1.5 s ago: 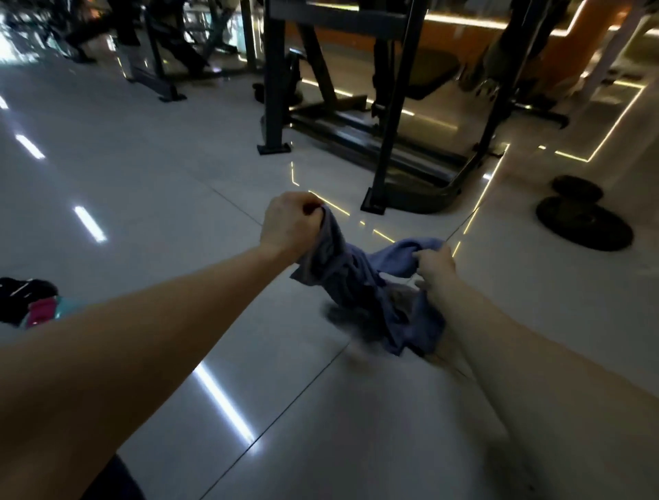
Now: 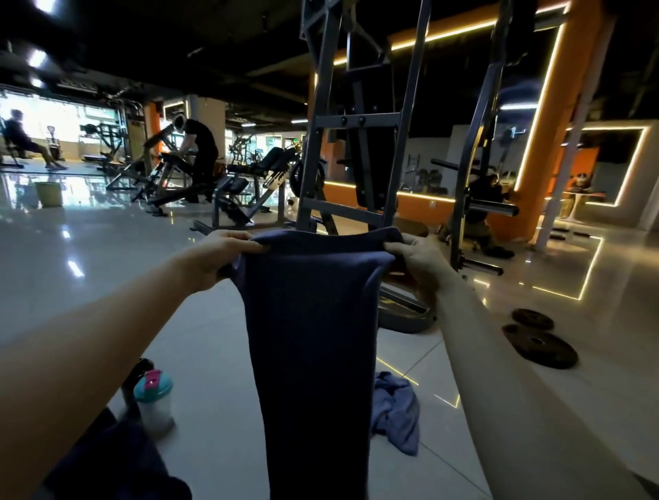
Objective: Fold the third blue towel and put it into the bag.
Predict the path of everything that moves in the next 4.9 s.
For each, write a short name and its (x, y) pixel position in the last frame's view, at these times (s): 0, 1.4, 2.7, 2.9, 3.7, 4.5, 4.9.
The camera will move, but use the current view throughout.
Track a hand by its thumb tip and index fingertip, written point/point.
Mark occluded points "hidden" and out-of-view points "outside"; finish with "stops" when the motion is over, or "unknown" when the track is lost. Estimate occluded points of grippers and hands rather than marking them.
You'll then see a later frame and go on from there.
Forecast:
blue towel: (314, 366) (307, 430) (306, 472) (308, 480) (295, 467) (289, 429) (274, 416)
left hand: (267, 252)/(266, 252) (259, 317)/(256, 321) outside outside (265, 429)/(267, 428) (274, 361)/(277, 363) (284, 355)/(288, 357)
right hand: (386, 246)/(378, 246) (362, 317)/(360, 320) outside outside (294, 427)/(283, 412) (293, 358)/(293, 361) (294, 352)/(294, 353)

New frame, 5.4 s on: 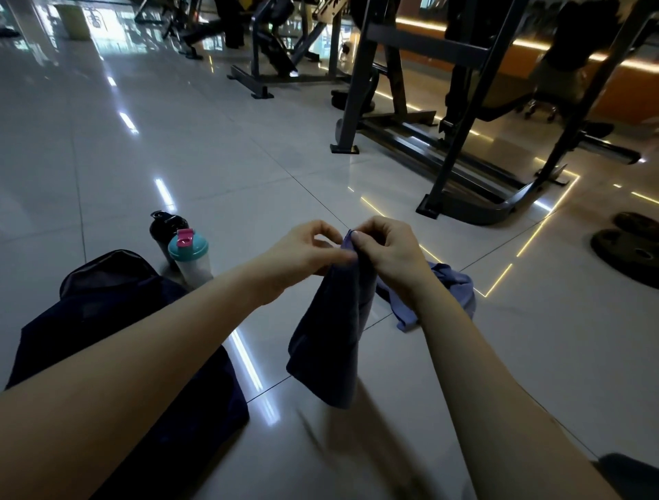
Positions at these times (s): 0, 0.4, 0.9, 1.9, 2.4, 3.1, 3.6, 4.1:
blue towel: (333, 330) (373, 296) (373, 303) (385, 301) (355, 286) (350, 307) (335, 288) (335, 313)
left hand: (352, 258)/(342, 246) (332, 315)/(324, 300) (304, 298)/(306, 291) (319, 305)/(323, 302) (276, 256)/(277, 250) (267, 259)/(268, 255) (262, 241)/(260, 240) (269, 245)/(269, 242)
right hand: (355, 232)/(351, 237) (403, 210)/(398, 217) (413, 204)/(409, 208) (443, 206)/(437, 208) (447, 250)/(446, 250) (452, 249)/(446, 243) (435, 273)/(432, 270) (425, 271)/(426, 264)

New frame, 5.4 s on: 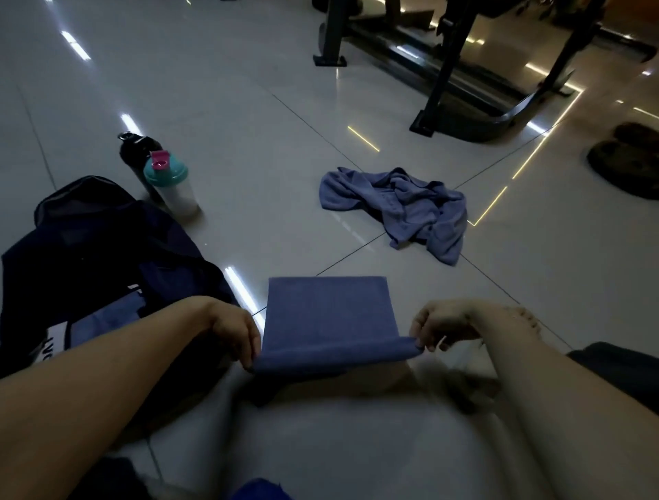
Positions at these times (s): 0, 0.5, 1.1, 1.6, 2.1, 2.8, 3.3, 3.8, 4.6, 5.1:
blue towel: (332, 325) (334, 316) (335, 304) (334, 298) (333, 297) (332, 296) (329, 294) (328, 300) (332, 314) (351, 218)
left hand: (241, 367)/(253, 362) (262, 294)/(266, 299) (271, 280)/(270, 280) (278, 268)/(273, 267) (275, 264)/(273, 264) (313, 305)/(304, 273) (303, 281)/(290, 261) (289, 324)/(271, 308) (354, 260)/(343, 257) (332, 184)/(333, 174)
right hand: (423, 346)/(416, 345) (405, 292)/(399, 292) (388, 265)/(386, 267) (393, 265)/(389, 266) (389, 262)/(386, 264) (364, 304)/(369, 278) (362, 294)/(366, 272) (341, 347)/(338, 335) (376, 277)/(384, 276) (388, 196)/(389, 187)

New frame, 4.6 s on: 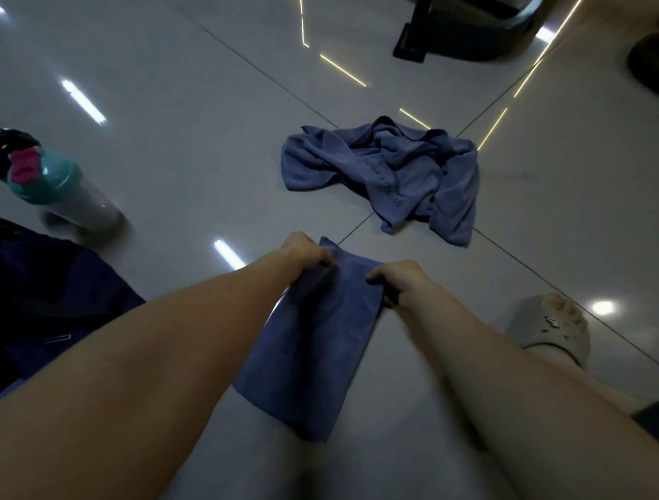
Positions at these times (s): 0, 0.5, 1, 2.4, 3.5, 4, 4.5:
blue towel: (314, 340) (315, 227) (297, 307) (317, 370) (318, 371) (320, 377) (307, 318)
left hand: (335, 264)/(320, 260) (277, 176)/(274, 162) (263, 328)/(244, 319) (274, 327)/(272, 330) (305, 385)/(291, 317) (293, 368)/(285, 335) (268, 331)/(269, 309)
right hand: (367, 282)/(377, 278) (368, 184)/(366, 170) (354, 335)/(356, 327) (358, 335)/(366, 343) (347, 376)/(346, 335) (348, 369)/(350, 342) (355, 317)/(349, 305)

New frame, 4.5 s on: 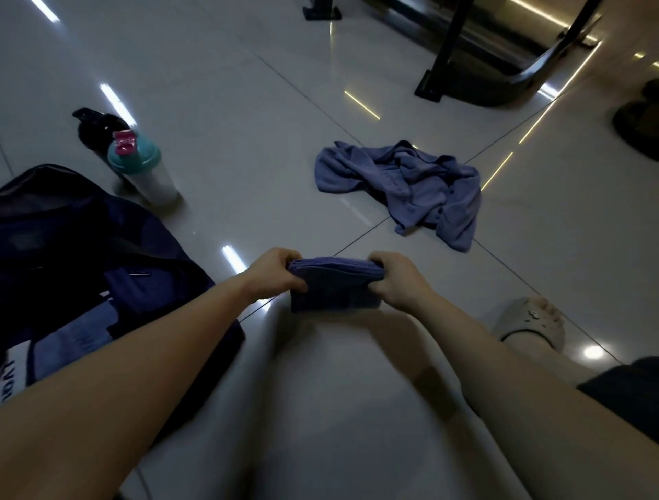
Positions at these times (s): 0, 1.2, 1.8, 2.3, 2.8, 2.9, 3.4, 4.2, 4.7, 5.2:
blue towel: (335, 283) (330, 328) (329, 319) (344, 316) (358, 272) (353, 260) (334, 250) outside outside outside
navy gym bag: (88, 294) (88, 294) (88, 294) (88, 294) (88, 294) (88, 294) (88, 294) (88, 294) (88, 294) (124, 335)
left hand: (302, 291)/(304, 275) (298, 313)/(288, 326) (295, 300)/(298, 286) (341, 347)/(334, 301) (357, 295)/(353, 286) (357, 278)/(360, 273) (347, 297)/(354, 285) outside outside outside
right hand: (374, 287)/(371, 276) (360, 319)/(366, 329) (366, 307)/(377, 321) (356, 307)/(368, 320) (393, 222)/(384, 250) (388, 206)/(362, 236) (341, 170)/(344, 179) outside (39, 243)/(49, 237) (25, 288)/(25, 284)

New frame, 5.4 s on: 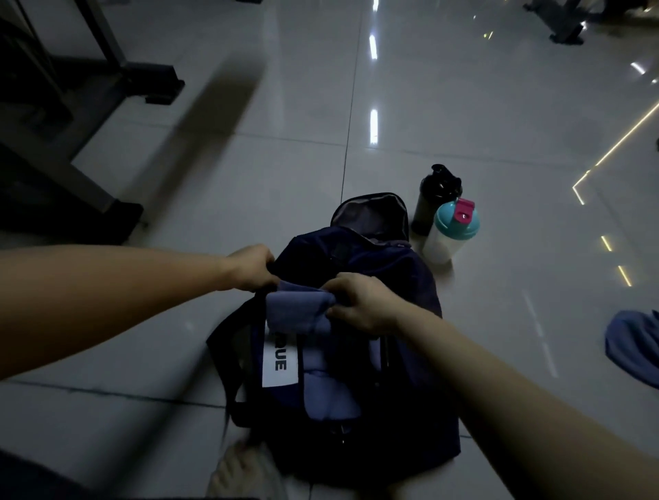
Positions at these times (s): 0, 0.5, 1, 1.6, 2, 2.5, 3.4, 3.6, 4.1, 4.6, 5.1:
blue towel: (307, 311) (310, 311) (337, 307) (338, 305) (338, 309) (339, 309) (364, 312) stops
left hand: (280, 282)/(266, 284) (287, 288)/(274, 286) (301, 268)/(275, 280) (283, 269)/(260, 264) (291, 312)/(273, 288) (256, 288)/(251, 280) (299, 262)/(300, 261) (329, 252)/(323, 253) (343, 276)/(335, 278) (337, 391)/(350, 297) (333, 403)/(347, 301)
right hand: (327, 308)/(321, 296) (341, 312)/(339, 307) (297, 342)/(311, 303) (292, 318)/(311, 285) (294, 330)/(305, 300) (296, 324)/(303, 300) (397, 305)/(427, 298) (424, 292)/(426, 303) (421, 317)/(430, 320) (421, 363)/(434, 352) (463, 384)/(463, 381)

